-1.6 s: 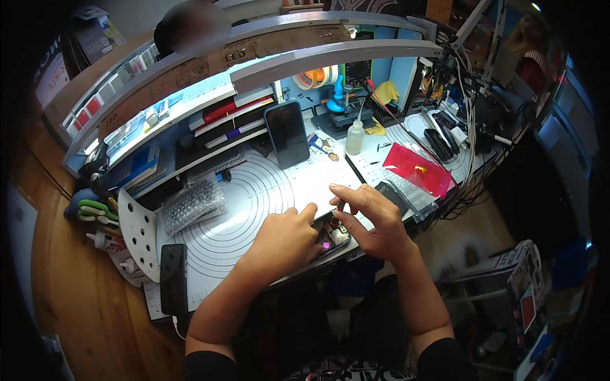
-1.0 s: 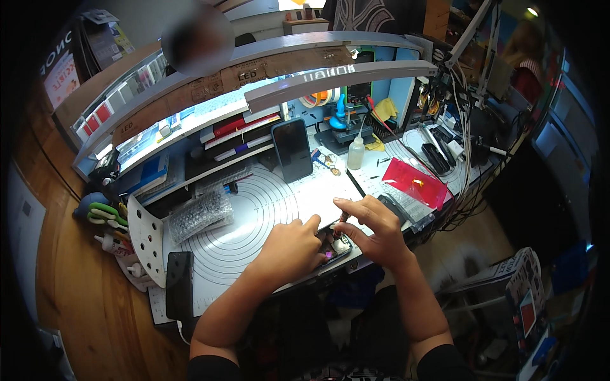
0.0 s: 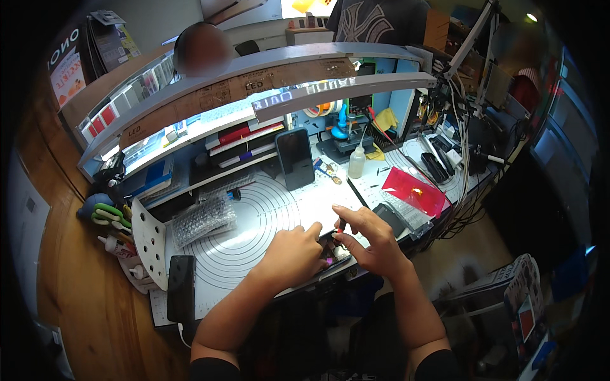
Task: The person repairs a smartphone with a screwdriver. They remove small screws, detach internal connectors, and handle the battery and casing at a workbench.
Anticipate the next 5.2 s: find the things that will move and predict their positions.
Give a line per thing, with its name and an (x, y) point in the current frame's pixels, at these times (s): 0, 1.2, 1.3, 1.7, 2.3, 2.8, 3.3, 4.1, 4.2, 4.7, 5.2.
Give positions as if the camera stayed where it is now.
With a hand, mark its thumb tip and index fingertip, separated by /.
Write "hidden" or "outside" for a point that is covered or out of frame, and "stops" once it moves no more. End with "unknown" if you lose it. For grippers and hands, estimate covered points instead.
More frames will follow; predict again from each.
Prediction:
orange and black screwdriver: (341, 227) (429, 222) (427, 226) (425, 227) (390, 211) (382, 215) (399, 220) (401, 204) (401, 201) (402, 197) (399, 196)
left hand: (326, 266)/(314, 255) (308, 272)/(330, 249) (306, 273)/(327, 250) (308, 269)/(324, 251) (302, 259)/(322, 248) (307, 263)/(319, 250) (305, 262)/(319, 249) (306, 253)/(318, 246) stops
right hand: (342, 239)/(336, 211) (421, 221)/(419, 208) (421, 225)/(418, 214) (410, 225)/(410, 216) (374, 213)/(373, 205) (366, 217)/(366, 209) (382, 219)/(385, 208) (416, 216)/(416, 209) (417, 215)/(418, 208) (416, 214)/(417, 210) (412, 216)/(412, 213)

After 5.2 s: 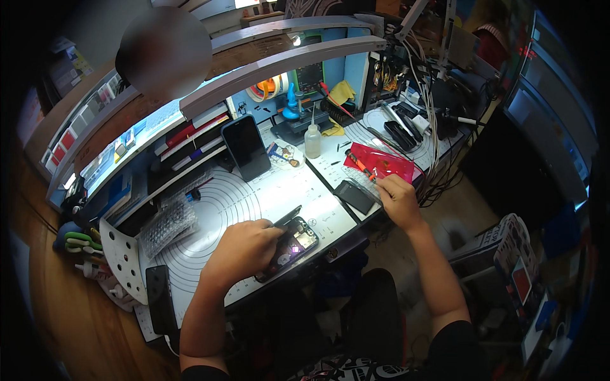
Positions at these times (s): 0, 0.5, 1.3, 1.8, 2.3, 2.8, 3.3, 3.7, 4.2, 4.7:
orange and black screwdriver: (362, 168) (369, 164) (367, 173) (363, 184) (366, 184) (367, 183) (362, 178) (359, 173) (364, 178) (365, 164)
clear plastic sleeve: (364, 183) (364, 183) (364, 183) (364, 183) (364, 183) (364, 183) (364, 183) (364, 183) (364, 183) (379, 155)
right hand: (379, 187)/(378, 183) (396, 188)/(395, 184) (388, 187)/(389, 184) (383, 201)/(384, 198) (385, 205)/(385, 199) (391, 209)/(389, 199) (348, 176)/(348, 174) (362, 174)/(368, 174) (365, 182)/(373, 181) (369, 171)/(375, 172)

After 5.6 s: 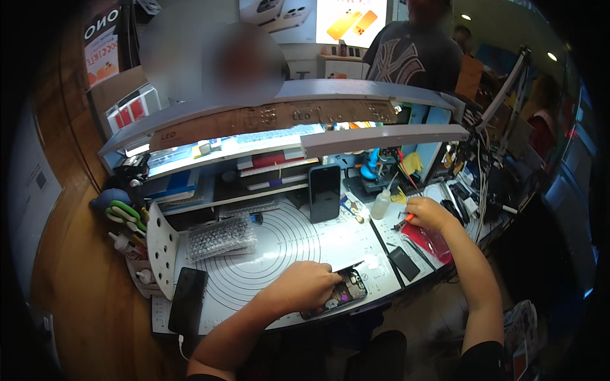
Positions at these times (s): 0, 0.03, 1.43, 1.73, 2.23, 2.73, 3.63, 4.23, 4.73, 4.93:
orange and black screwdriver: (408, 218) (408, 219) (346, 298) (347, 299) (350, 312) (348, 335) (365, 312) (384, 308) (370, 298) (362, 295)
opened smartphone: (340, 291) (341, 291) (330, 286) (326, 287) (332, 286) (335, 285) (335, 286) stops
right hand: (410, 220)/(408, 213) (409, 220)/(408, 213) (337, 292)/(338, 283) (335, 293)/(335, 283) (339, 305)/(341, 287) (331, 329)/(342, 299) (353, 318)/(352, 308) (383, 307)/(389, 303) (367, 299)/(371, 294) (362, 299)/(364, 294)

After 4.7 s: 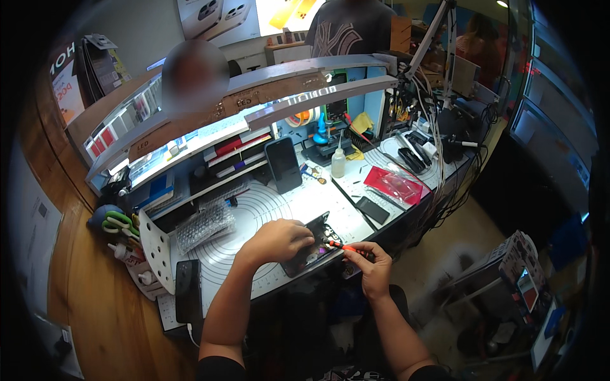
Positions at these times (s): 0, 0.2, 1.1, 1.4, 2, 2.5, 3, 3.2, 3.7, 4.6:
orange and black screwdriver: (351, 250) (343, 249) (337, 250) (338, 250) (339, 247) (339, 243) (337, 242) (338, 243) (338, 244) (355, 209)
left hand: (310, 243)/(309, 240) (310, 243)/(308, 240) (310, 246)/(310, 244) (310, 240)/(313, 239) (307, 245)/(317, 238) (306, 245)/(314, 239) (306, 249)/(311, 242) (307, 247)/(310, 242) (308, 247)/(313, 240) (309, 256)/(314, 241)
right hand: (348, 251)/(351, 246) (344, 252)/(345, 247) (342, 256)/(343, 249) (344, 255)/(346, 248) (346, 251)/(350, 242) (348, 247)/(349, 240) (348, 244)/(348, 239) (348, 244)/(349, 239) (345, 248)/(351, 237) (360, 209)/(344, 204)

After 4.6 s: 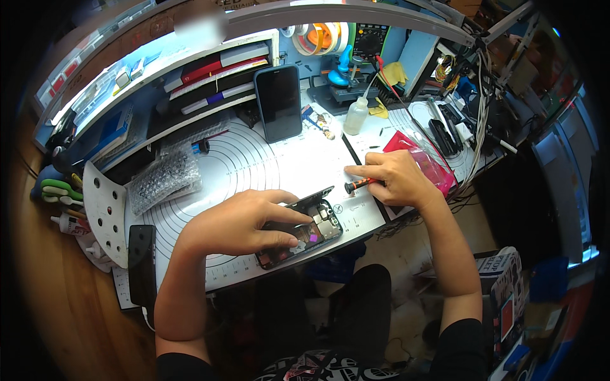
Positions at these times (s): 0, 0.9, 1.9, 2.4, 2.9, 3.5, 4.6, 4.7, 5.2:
orange and black screwdriver: (365, 182) (389, 159) (371, 202) (360, 208) (357, 211) (405, 200) outside hidden outside
black phone battery: (384, 186) (384, 186) (384, 186) (384, 186) (384, 186) (383, 186) outside hidden outside
left hand: (295, 244)/(305, 221) (290, 248)/(302, 225) (292, 237)/(298, 225) (291, 241)/(294, 227) (292, 238)/(291, 227) (286, 234)/(284, 225) (292, 229)/(293, 219) (294, 229)/(294, 219) (301, 231)/(300, 222)
right hand: (372, 183)/(352, 172) (371, 163)/(369, 159) (353, 205)/(410, 165) (342, 211)/(398, 177) (336, 215)/(394, 179) (388, 200)/(401, 194) (466, 10)/(482, 10) outside outside

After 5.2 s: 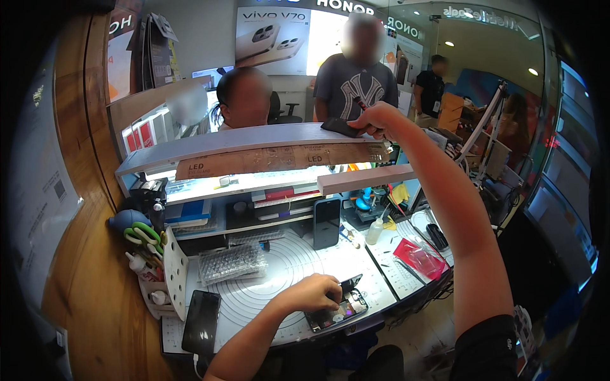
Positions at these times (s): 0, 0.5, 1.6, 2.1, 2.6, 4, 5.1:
orange and black screwdriver: (362, 106) (339, 121) (378, 291) (374, 300) (375, 299) (377, 279) (374, 276)
left hand: (336, 310)/(335, 304) (336, 311)/(334, 305) (331, 310)/(332, 304) (331, 311)/(331, 303) (332, 310)/(330, 303) (323, 299)/(334, 302) (324, 298)/(335, 300)
right hand: (345, 122)/(361, 125) (350, 125)/(336, 123) (377, 290)/(411, 261) (376, 299)/(403, 281) (373, 300)/(401, 281) (367, 283)/(394, 260) (362, 282)/(382, 262)

